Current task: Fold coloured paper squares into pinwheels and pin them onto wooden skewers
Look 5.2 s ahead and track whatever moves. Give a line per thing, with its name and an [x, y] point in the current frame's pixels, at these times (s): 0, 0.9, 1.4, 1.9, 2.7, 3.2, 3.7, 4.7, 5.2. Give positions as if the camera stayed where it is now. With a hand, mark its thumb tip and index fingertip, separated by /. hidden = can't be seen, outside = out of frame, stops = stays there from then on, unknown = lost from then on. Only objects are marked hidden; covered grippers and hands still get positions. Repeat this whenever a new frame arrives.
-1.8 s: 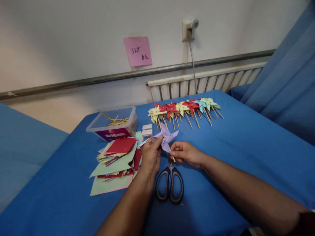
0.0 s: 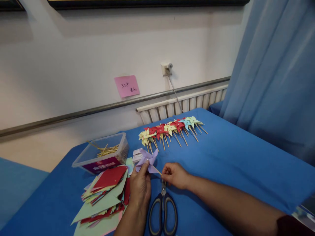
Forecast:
purple paper pinwheel on a skewer: [148, 162] [155, 133] [156, 136] stops
red pinwheel paper square: [111, 178] [111, 178] [111, 178] [111, 178] [111, 178] [111, 178] [106, 176] [96, 170] [160, 174]
left hand: [149, 161]/[145, 157] [160, 166]/[158, 165] [161, 167]/[159, 165] [163, 169]/[161, 166] [161, 168]/[161, 165] [104, 146]/[105, 145] unknown
right hand: [160, 178]/[163, 177] [159, 145]/[161, 149] [162, 148]/[164, 150] [173, 169]/[175, 170] [168, 174]/[169, 175] [166, 175]/[167, 176] [167, 178]/[167, 178] [165, 178]/[167, 180] [167, 172]/[166, 173]

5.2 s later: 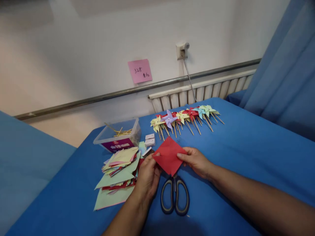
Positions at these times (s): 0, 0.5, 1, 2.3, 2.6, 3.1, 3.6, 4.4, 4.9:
red pinwheel paper square: [170, 156] [172, 157] [179, 163] [170, 160] [167, 159] [167, 159] [169, 159] [170, 158] [170, 157]
left hand: [161, 153]/[162, 150] [165, 157]/[166, 157] [176, 164]/[177, 162] [167, 157]/[169, 153] [164, 157]/[165, 152] [165, 157]/[166, 153] [169, 158]/[172, 157] [172, 160]/[173, 160] [175, 161]/[174, 159]
right hand: [178, 154]/[176, 155] [178, 154]/[179, 157] [181, 152]/[183, 154] [184, 154]/[183, 148] [178, 171]/[173, 166] [178, 172]/[174, 169] [180, 164]/[180, 166] stops

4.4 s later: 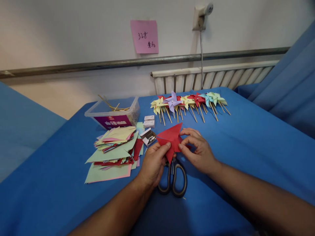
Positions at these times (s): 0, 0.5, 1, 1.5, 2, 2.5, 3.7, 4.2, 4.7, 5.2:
red pinwheel paper square: [170, 140] [170, 139] [170, 139] [175, 149] [177, 153] [178, 146] [171, 142] [172, 143] [171, 143] [178, 152]
left hand: [172, 143]/[174, 143] [175, 144]/[174, 143] [176, 145]/[174, 143] [177, 149]/[175, 143] [179, 155]/[176, 150] [179, 149]/[175, 149] [176, 146]/[175, 143] [178, 147]/[177, 145] [178, 148]/[177, 146] [178, 154]/[177, 152]
right hand: [181, 146]/[182, 149] [181, 146]/[182, 150] [181, 146]/[181, 150] [192, 129]/[188, 128] [177, 154]/[178, 145] [180, 144]/[182, 138] [180, 150]/[182, 152] [180, 149]/[183, 152] [179, 150]/[182, 153] [188, 134]/[185, 131]

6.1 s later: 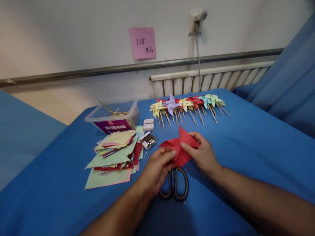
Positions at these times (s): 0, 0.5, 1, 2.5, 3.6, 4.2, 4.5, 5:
red pinwheel paper square: [181, 147] [177, 152] [167, 145] [170, 148] [179, 166] [178, 150] [176, 151] [169, 148]
left hand: [177, 151]/[177, 150] [176, 151]/[176, 148] [164, 146]/[165, 143] [172, 149]/[172, 146] [179, 166]/[178, 165] [178, 153]/[178, 149] [175, 151]/[176, 149] [167, 147]/[168, 143]
right hand: [181, 144]/[185, 139] [177, 149]/[179, 142] [177, 160]/[170, 152] [180, 152]/[181, 155] [177, 163]/[175, 152] [179, 147]/[183, 142] [179, 149]/[181, 141] [182, 158]/[175, 152]

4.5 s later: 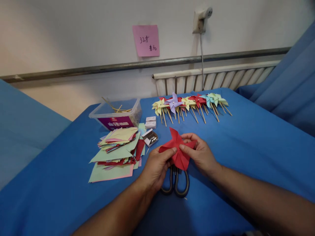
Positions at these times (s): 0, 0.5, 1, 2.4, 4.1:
red pinwheel paper square: [178, 147] [171, 144] [172, 146] [174, 145] [176, 151]
left hand: [176, 148]/[178, 146] [169, 143]/[169, 139] [174, 147]/[174, 145] [176, 146]/[175, 147] [178, 153]/[177, 152]
right hand: [181, 145]/[182, 138] [184, 155]/[177, 148] [180, 150]/[181, 153] [182, 147]/[184, 152] [178, 150]/[179, 143]

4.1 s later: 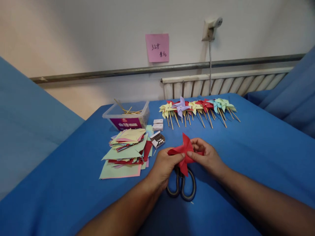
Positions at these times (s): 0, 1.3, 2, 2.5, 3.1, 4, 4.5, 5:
red pinwheel paper square: [185, 153] [189, 162] [189, 148] [187, 150] [158, 130] [142, 126] [144, 128] [145, 126]
right hand: [187, 152]/[188, 145] [187, 159]/[186, 148] [191, 145]/[194, 140] [189, 147]/[192, 142] [194, 139]/[193, 139] [160, 142]/[160, 142] [158, 141]/[159, 140] [160, 142]/[157, 138]

